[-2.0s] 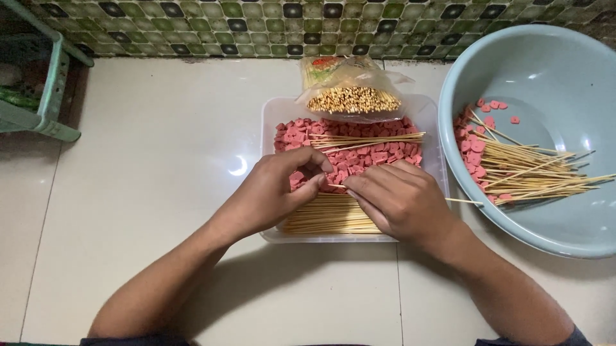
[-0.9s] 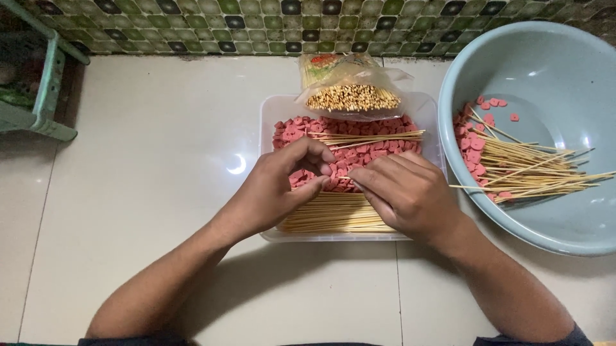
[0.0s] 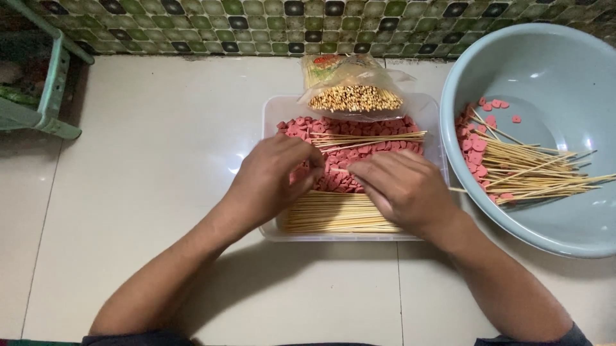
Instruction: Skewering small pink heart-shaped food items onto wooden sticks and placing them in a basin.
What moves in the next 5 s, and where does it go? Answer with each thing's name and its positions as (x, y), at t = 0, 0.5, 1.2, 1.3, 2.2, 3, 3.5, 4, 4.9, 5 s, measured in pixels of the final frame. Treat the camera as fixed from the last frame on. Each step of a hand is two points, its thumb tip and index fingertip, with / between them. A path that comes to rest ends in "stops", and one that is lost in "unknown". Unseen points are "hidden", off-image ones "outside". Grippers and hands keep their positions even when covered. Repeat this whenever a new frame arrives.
wooden skewer: (397, 180) (383, 152) (373, 141) (374, 141) hidden hidden hidden hidden hidden hidden
bunch of skewers with pink hearts: (366, 139) (366, 139) (346, 144) (347, 144) (347, 146) (353, 150) (371, 159) (459, 149) (608, 173) (602, 170)
left hand: (316, 174)/(319, 169) (301, 156)/(305, 148) (296, 151)/(298, 139) (296, 150)/(298, 138) (319, 156)/(323, 133) (321, 164)/(322, 141) (343, 169)/(343, 149) (411, 160)/(413, 137) (534, 173)/(562, 148) (535, 167)/(558, 143)
right hand: (358, 177)/(352, 170) (374, 159)/(359, 148) (365, 149)/(357, 138) (362, 151)/(356, 136) (364, 154)/(359, 140) (365, 154)/(359, 143) (370, 160)/(370, 149) (453, 149)/(456, 142) (615, 184)/(603, 172) (607, 180)/(596, 172)

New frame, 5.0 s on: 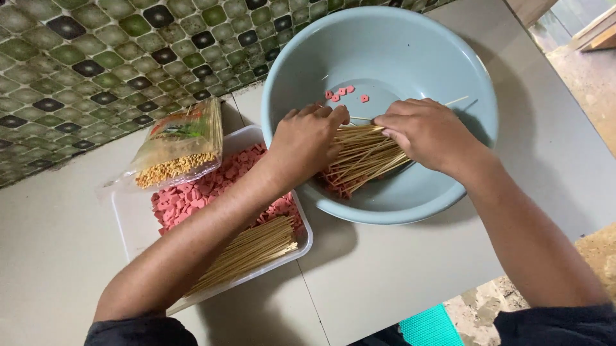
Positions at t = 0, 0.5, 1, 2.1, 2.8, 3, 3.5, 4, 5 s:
bunch of skewers with pink hearts: (364, 131) (359, 129) (339, 135) hidden hidden hidden hidden hidden hidden
wooden skewer: hidden hidden hidden hidden hidden hidden hidden (191, 264) (198, 246)
left hand: (336, 144)/(339, 117) (333, 156)/(329, 125) (315, 168)/(311, 128) (171, 282)/(173, 268) (162, 283)/(169, 269) (167, 280)/(173, 269) (175, 274)/(179, 266) (177, 274)/(175, 267) (167, 263)/(168, 257)
right hand: (387, 131)/(380, 126) (373, 131)/(375, 127) (362, 140)/(359, 126) (172, 273)/(169, 267) (191, 276)/(195, 268) (194, 274)/(197, 266) (202, 269)/(202, 261) (188, 270)/(188, 262) (168, 262)/(165, 260)

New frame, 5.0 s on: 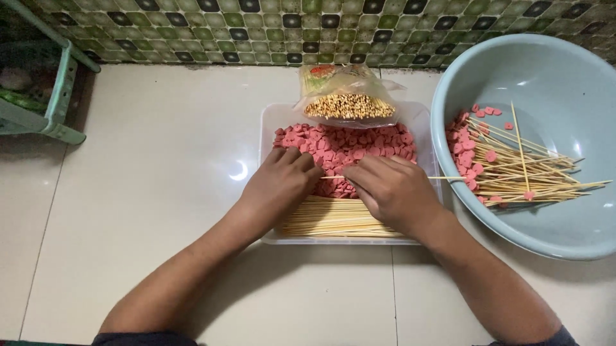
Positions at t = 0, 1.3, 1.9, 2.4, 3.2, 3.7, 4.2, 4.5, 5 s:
wooden skewer: (393, 178) (423, 178) (488, 190) (452, 195) (429, 196) (428, 195) (415, 196) (404, 195) (400, 194)
left hand: (311, 181)/(313, 176) (323, 188)/(334, 181) (370, 189)/(405, 171) (342, 185)/(360, 173) (311, 188)/(328, 161) (308, 178)/(321, 166) (313, 170)/(320, 157) (323, 176)/(325, 160) (323, 179)/(329, 166)
right hand: (352, 179)/(347, 175) (393, 179)/(382, 173) (449, 174)/(429, 143) (416, 181)/(396, 156) (395, 188)/(373, 162) (392, 188)/(372, 165) (381, 186)/(365, 168) (374, 189)/(357, 168) (370, 186)/(352, 174)

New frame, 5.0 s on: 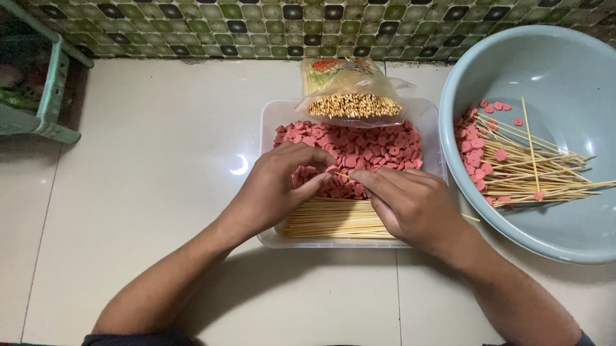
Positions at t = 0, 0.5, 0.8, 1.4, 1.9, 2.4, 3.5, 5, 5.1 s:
wooden skewer: (407, 196) (409, 196) (409, 197) (413, 193) (410, 186) (382, 151) (367, 147) stops
pink heart-shaped piece: (331, 170) (334, 173) (335, 177) (338, 175) (336, 180) (311, 148) (310, 149) hidden hidden
left hand: (326, 180)/(333, 167) (325, 184)/(329, 169) (329, 188)/(333, 172) (327, 183)/(330, 176) (319, 184)/(326, 177) (300, 158)/(304, 149) (310, 188)/(311, 184) (313, 208)/(313, 204) (312, 211)/(312, 203)
right hand: (375, 187)/(356, 175) (377, 188)/(357, 175) (375, 190)/(354, 179) (380, 190)/(359, 178) (374, 188)/(356, 178) (384, 156)/(370, 155) (376, 188)/(371, 183) (360, 216)/(356, 208) (360, 216)/(358, 210)

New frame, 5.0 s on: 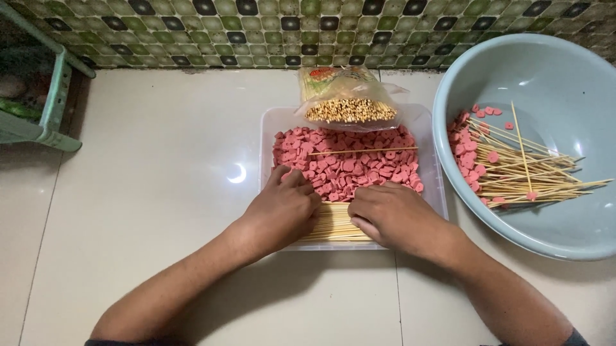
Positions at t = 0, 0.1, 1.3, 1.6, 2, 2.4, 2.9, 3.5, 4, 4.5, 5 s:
wooden skewer: hidden hidden (407, 196) (410, 197) (408, 197) (410, 197) (410, 197) (409, 199) (408, 199) (390, 176) (371, 156)
pink heart-shaped piece: hidden hidden hidden hidden hidden (329, 181) (333, 184) (339, 189) (333, 189) (319, 171) hidden
left hand: (312, 212)/(312, 208) (310, 215)/(310, 207) (322, 191)/(322, 183) (309, 183)/(316, 176) (309, 183)/(316, 172) (323, 189)/(328, 176) (328, 192)/(333, 180) (332, 197)/(338, 182) (327, 195)/(329, 184) (315, 173)/(312, 169) (300, 159)/(297, 154)
right hand: (358, 219)/(354, 212) (358, 220)/(356, 213) (366, 197)/(352, 188) (370, 198)/(355, 188) (369, 198)/(352, 188) (371, 194)/(354, 185) (370, 193)/(356, 187) (368, 197)/(351, 189) (367, 197)/(351, 188) (367, 177)/(355, 172) (362, 165)/(349, 155)

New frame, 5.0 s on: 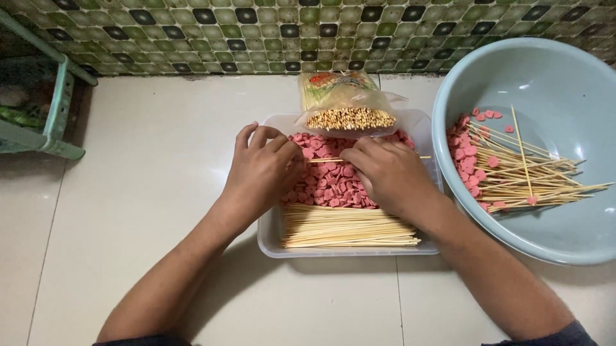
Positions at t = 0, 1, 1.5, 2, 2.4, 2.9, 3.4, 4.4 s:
left hand: (299, 162)/(296, 158) (292, 158)/(292, 155) (308, 209)/(312, 200) (312, 211)/(314, 207) (313, 211)/(313, 206) (312, 211)/(313, 204) (314, 210)/(315, 203) (300, 212)/(309, 200)
right hand: (360, 168)/(347, 159) (360, 171)/(351, 157) (348, 197)/(345, 190) (344, 217)/(342, 211) (343, 218)/(341, 210) (344, 217)/(342, 211) (343, 219)/(340, 211) (348, 207)/(347, 200)

